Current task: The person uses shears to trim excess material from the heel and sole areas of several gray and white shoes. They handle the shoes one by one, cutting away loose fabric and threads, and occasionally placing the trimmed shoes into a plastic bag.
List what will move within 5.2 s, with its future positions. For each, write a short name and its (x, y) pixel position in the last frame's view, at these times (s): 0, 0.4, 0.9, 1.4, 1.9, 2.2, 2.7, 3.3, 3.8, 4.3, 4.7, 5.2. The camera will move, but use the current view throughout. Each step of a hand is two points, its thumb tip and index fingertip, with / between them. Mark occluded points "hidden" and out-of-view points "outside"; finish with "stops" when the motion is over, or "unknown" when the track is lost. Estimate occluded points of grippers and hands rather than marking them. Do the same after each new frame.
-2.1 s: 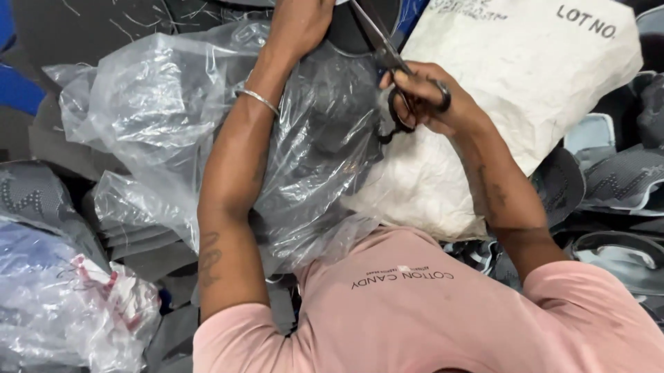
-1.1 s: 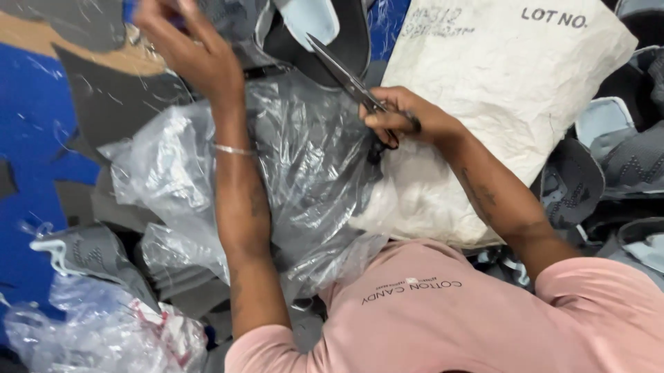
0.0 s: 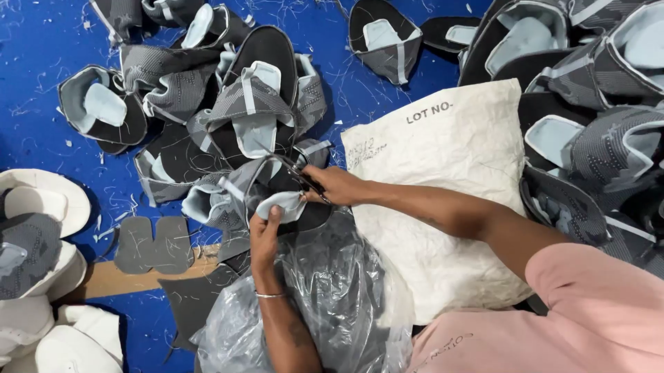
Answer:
metal shears with black handles: (303, 178) (298, 182) (299, 181) (301, 182) (300, 189) (302, 194) (302, 200) (302, 185) (298, 203) (296, 202) (298, 197) (297, 203)
gray knit shoe upper with pale blue tongue: (280, 197) (260, 214) (239, 207) (291, 190) (258, 198) (253, 210) (256, 213) (258, 211) (242, 216) (259, 206) (246, 223) (258, 228)
left hand: (276, 206)/(285, 200) (237, 223)/(235, 220) (245, 217)/(231, 212) (282, 202)/(279, 197) (245, 218)/(243, 213) (239, 224)/(239, 213) (234, 225)/(235, 213) (234, 225)/(233, 213) (247, 221)/(240, 218) (251, 218)/(254, 213) (227, 229)/(225, 221) (232, 230)/(239, 231)
right hand: (303, 200)/(302, 179) (304, 203)/(308, 185) (304, 205)/(305, 184) (305, 204)/(309, 184) (309, 209)/(305, 186) (316, 209)/(308, 188) (320, 209)/(307, 192) (311, 202)/(307, 187) (314, 211)/(306, 196) (310, 210)/(305, 195) (315, 204)/(308, 190) (320, 207)/(301, 192)

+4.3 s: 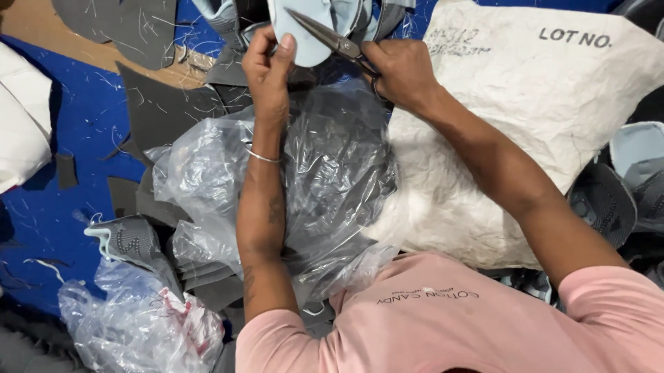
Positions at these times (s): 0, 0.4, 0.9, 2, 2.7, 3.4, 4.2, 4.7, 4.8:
metal shears with black handles: (349, 49) (356, 43) (350, 51) (356, 47) (354, 45) (349, 24) (343, 39) (344, 44) (344, 45)
gray knit shoe upper with pale blue tongue: (306, 25) (280, 40) (290, 57) (299, 58) (295, 59) outside outside stops
left hand: (286, 38)/(289, 32) (249, 35)/(247, 20) (252, 41)/(257, 46) (261, 41)/(259, 63) (255, 42)/(261, 61) (241, 24)/(242, 8) (259, 21)/(264, 5) (266, 24)/(267, 7) (268, 25)/(269, 6)
right hand: (359, 70)/(367, 46) (369, 66)/(375, 42) (372, 73)/(368, 38) (368, 69)/(365, 32) (367, 70)/(362, 28) (364, 51)/(357, 5) (356, 75)/(363, 29) (360, 68)/(370, 44) (359, 67)/(369, 47)

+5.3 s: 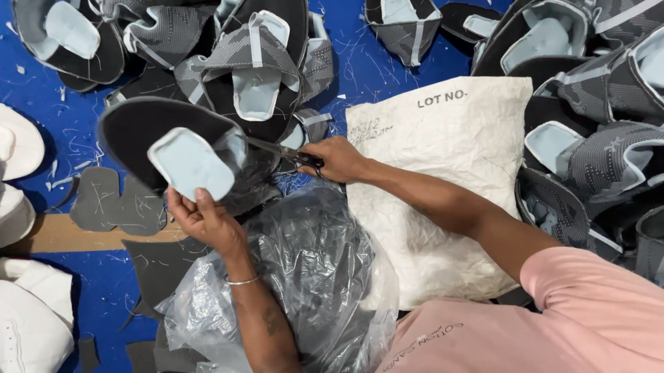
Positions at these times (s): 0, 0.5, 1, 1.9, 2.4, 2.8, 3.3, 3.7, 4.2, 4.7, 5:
metal shears with black handles: (288, 154) (290, 157) (296, 161) (293, 171) (293, 168) (296, 164) (291, 167) (290, 165) (315, 143) (305, 148) (315, 148)
gray knit shoe upper with pale blue tongue: (185, 155) (205, 158) (227, 180) (244, 177) (244, 174) (224, 178) (225, 175) (244, 169) (274, 167) (277, 168) (280, 166)
left hand: (202, 187)/(185, 176) (209, 189)/(197, 181) (215, 188)/(212, 175) (217, 186)/(223, 174) (217, 184)/(228, 181) (233, 183)/(213, 180) (238, 179)/(223, 177) (249, 179)/(240, 166) (275, 179)/(267, 165) (264, 187)/(245, 176) (258, 174)/(233, 163)
right hand: (301, 172)/(302, 159) (306, 174)/(307, 160) (306, 177)/(304, 157) (311, 185)/(300, 162) (309, 174)/(305, 166) (307, 178)/(305, 159) (303, 180)/(300, 161) (303, 183)/(301, 160) (303, 168)/(302, 148) (303, 178)/(296, 159) (306, 167)/(302, 153)

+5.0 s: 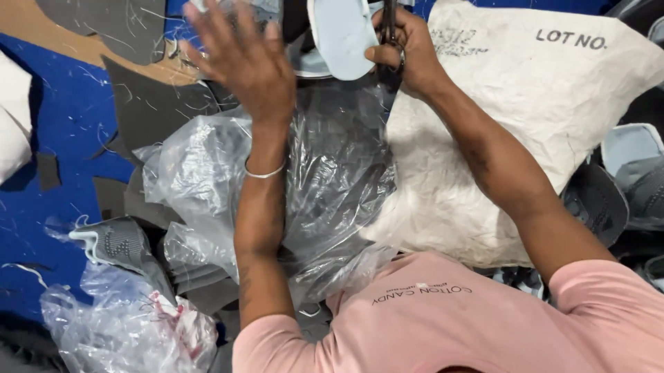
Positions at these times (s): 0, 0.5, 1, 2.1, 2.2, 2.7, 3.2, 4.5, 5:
metal shears with black handles: (389, 31) (389, 26) hidden (394, 36) (381, 27) (347, 28) (332, 43) (372, 35) (369, 39)
gray knit shoe upper with pale blue tongue: (334, 36) (331, 32) (398, 42) (311, 50) (293, 40) (262, 29) (264, 33) (266, 70) (321, 50)
left hand: (306, 35)/(281, 3) (266, 27)/(222, 2) (336, 70)/(349, 45) (283, 61)/(290, 53) (266, 56)/(273, 37) (250, 58)/(231, 28) (254, 57)/(230, 33) (224, 75)/(247, 75) (338, 65)/(336, 69)
right hand: (366, 52)/(368, 30) (367, 52)/(368, 30) (414, 21)/(394, 18) (377, 67)/(368, 19) (364, 67)/(364, 41) (362, 46)/(373, 24) (341, 71)/(353, 39) (355, 45)/(363, 31) (347, 61)/(359, 38)

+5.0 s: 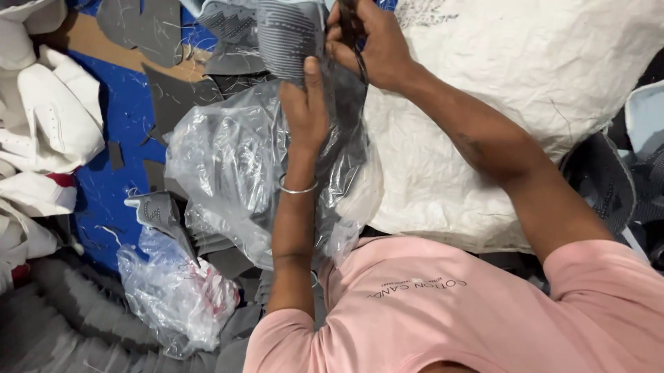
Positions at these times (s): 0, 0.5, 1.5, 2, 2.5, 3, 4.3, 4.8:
metal shears with black handles: (349, 23) (380, 25) (412, 23) (384, 17) (357, 18) (318, 30) (334, 44) (334, 45)
gray knit shoe upper with pale blue tongue: (299, 39) (294, 51) (333, 36) (349, 45) (216, 62) (241, 42) (257, 39) (211, 70)
left hand: (309, 53)/(318, 57) (289, 63)/(285, 43) (349, 84)/(342, 83) (351, 73)/(340, 7) (195, 50)/(189, 51) (228, 69)/(223, 66) (246, 96)/(231, 80) (143, 131)/(157, 115)
right hand: (330, 47)/(337, 23) (353, 11)/(363, 18) (372, 12)/(377, 14) (356, 42)/(352, 21) (343, 38)/(350, 13) (319, 72)/(338, 25) (357, 74)/(334, 89) (366, 65)/(357, 48)

